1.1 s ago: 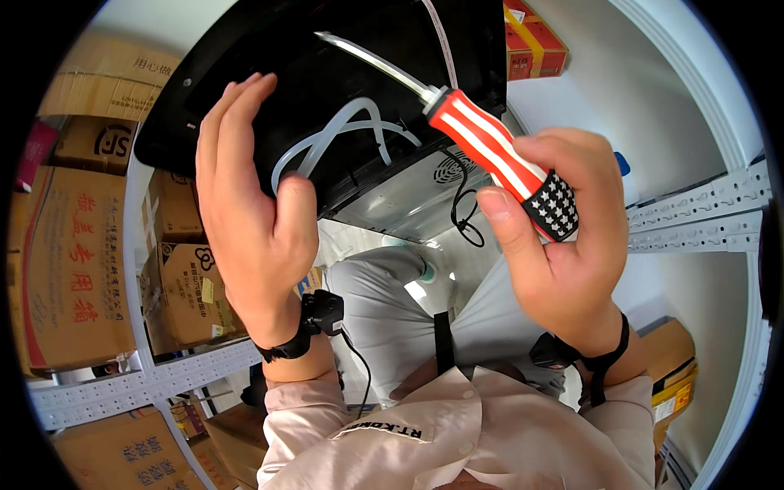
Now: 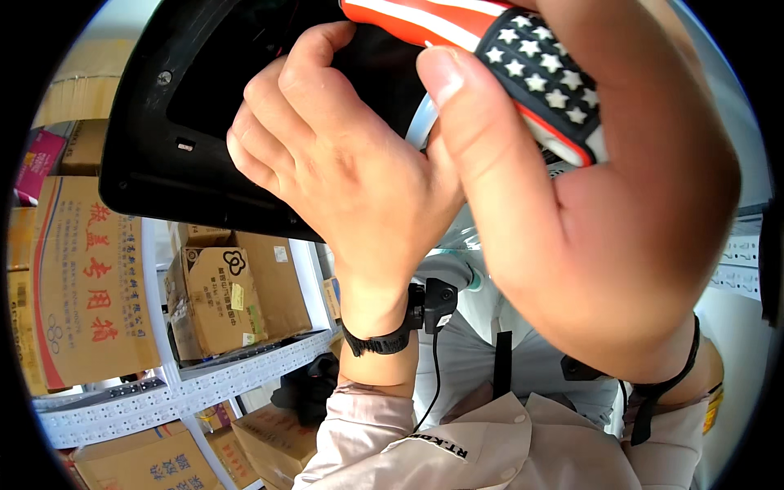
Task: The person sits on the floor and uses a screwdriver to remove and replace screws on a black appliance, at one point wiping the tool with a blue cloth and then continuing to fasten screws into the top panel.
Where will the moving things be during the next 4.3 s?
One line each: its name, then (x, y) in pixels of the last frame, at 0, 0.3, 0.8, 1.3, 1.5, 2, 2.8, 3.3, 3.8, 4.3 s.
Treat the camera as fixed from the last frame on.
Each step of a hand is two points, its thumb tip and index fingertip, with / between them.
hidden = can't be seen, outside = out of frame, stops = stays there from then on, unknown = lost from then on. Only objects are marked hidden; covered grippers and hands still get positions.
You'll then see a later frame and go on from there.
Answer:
screwdriver with stars-and-stripes handle: (447, 31) (391, 45) (332, 45) (330, 33) (332, 32) (285, 30) (273, 30) (311, 58) (318, 44) (315, 42)
left hand: (447, 72)/(340, 22) (428, 69)/(324, 24) (420, 71)/(308, 27) (421, 66)/(301, 19) (420, 64)/(295, 15) (399, 60)/(262, 20) (372, 173)/(233, 34) (265, 69)/(361, 73) (269, 42)/(360, 23) (279, 59)/(348, 35)
right hand: (468, 124)/(475, 69) (416, 132)/(407, 83) (369, 169)/(355, 129) (355, 173)/(349, 139) (348, 166)/(347, 134) (292, 139)/(295, 113) (261, 89)/outside (312, 20)/(325, 50) (317, 112)/(364, 30) (306, 88)/(350, 22)

